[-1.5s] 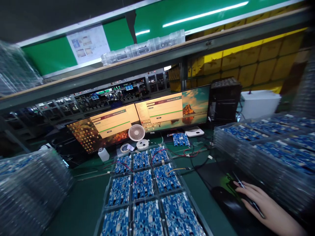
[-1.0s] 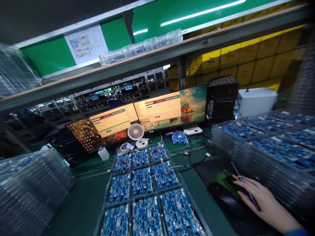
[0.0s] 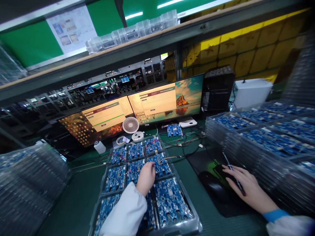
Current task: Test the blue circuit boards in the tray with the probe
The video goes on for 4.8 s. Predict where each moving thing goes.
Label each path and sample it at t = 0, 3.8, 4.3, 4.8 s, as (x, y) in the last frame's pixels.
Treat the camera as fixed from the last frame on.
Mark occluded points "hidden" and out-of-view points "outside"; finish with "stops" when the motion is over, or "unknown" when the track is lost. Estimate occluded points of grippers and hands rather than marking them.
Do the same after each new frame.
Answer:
black marker pen: (233, 174) hidden (214, 178) (214, 179)

